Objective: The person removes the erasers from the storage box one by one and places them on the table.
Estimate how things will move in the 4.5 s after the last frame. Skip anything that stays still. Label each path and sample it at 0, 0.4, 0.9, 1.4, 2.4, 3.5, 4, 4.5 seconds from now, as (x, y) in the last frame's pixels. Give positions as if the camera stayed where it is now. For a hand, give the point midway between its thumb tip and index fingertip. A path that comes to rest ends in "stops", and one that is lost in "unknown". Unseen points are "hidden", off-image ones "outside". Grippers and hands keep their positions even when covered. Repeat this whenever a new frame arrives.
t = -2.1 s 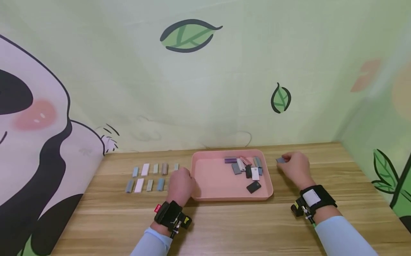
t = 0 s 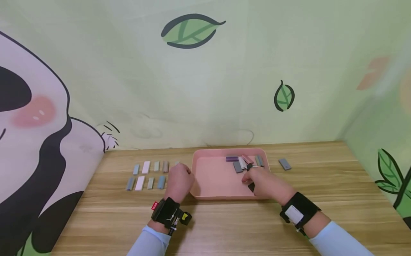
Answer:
black eraser: (252, 186) (250, 186) (248, 187) (251, 174) (291, 154) (294, 159) (295, 161) (296, 163)
right hand: (242, 181) (241, 183) (238, 185) (240, 172) (281, 153) (284, 157) (273, 150) (244, 162)

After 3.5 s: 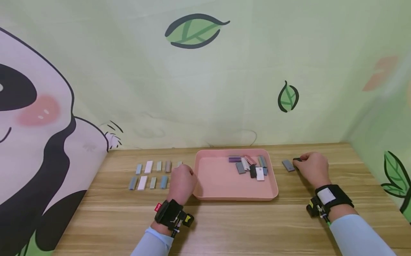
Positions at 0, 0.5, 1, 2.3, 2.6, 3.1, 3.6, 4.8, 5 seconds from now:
white eraser: (259, 174) (259, 174) hidden (254, 175) (253, 179) (251, 176) (268, 162) (312, 159) (311, 160)
right hand: (287, 158) (276, 151) (246, 162) (249, 175) (247, 177) (243, 172) (257, 158) (300, 157) (299, 158)

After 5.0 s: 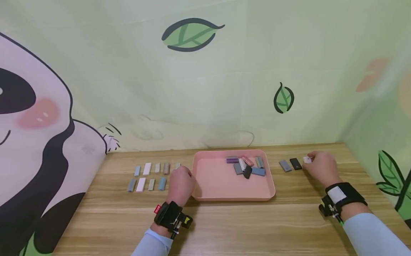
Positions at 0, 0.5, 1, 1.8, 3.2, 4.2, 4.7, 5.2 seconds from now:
pink eraser: (247, 161) (247, 161) (247, 161) hidden hidden (244, 159) (260, 151) (293, 149)
right hand: (296, 158) (294, 157) (294, 156) (244, 151) (235, 158) (232, 158) (248, 149) (278, 144)

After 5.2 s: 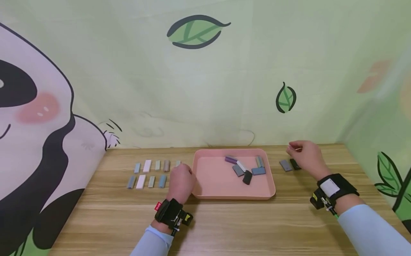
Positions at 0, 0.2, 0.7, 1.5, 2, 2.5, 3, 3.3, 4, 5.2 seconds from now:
pink eraser: (293, 149) (306, 151) (319, 155) (315, 158) (316, 160) stops
narrow white eraser: (241, 166) (241, 166) (241, 166) (241, 166) (241, 166) (241, 166) (241, 166) (241, 166) (237, 164) (258, 152)
right hand: (279, 144) (291, 146) (304, 152) (302, 154) (293, 145) (249, 140) (232, 155) (231, 160) (230, 166) (249, 152)

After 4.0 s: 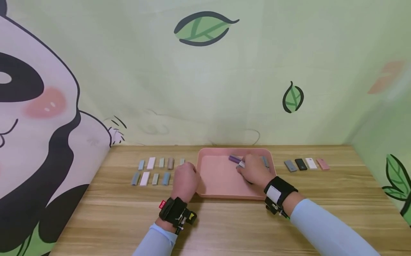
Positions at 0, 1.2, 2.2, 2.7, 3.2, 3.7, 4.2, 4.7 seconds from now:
narrow white eraser: (242, 164) (263, 152) (322, 150) (334, 158) (333, 159) (334, 161) stops
right hand: (234, 165) (254, 152) (309, 148) (321, 157) (320, 157) (311, 149) (259, 154) (251, 167)

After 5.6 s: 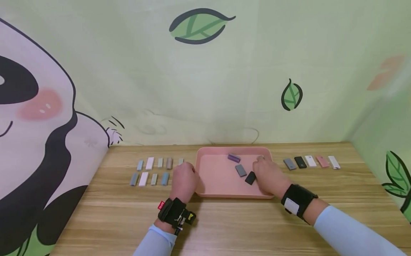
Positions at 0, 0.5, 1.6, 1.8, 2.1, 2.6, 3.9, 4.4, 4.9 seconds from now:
blue eraser: hidden hidden (270, 160) (282, 155) (303, 158) (336, 165) hidden (341, 176) (341, 176)
right hand: (251, 169) (249, 172) (258, 158) (270, 153) (291, 155) (319, 164) (310, 162) (261, 153) (243, 158)

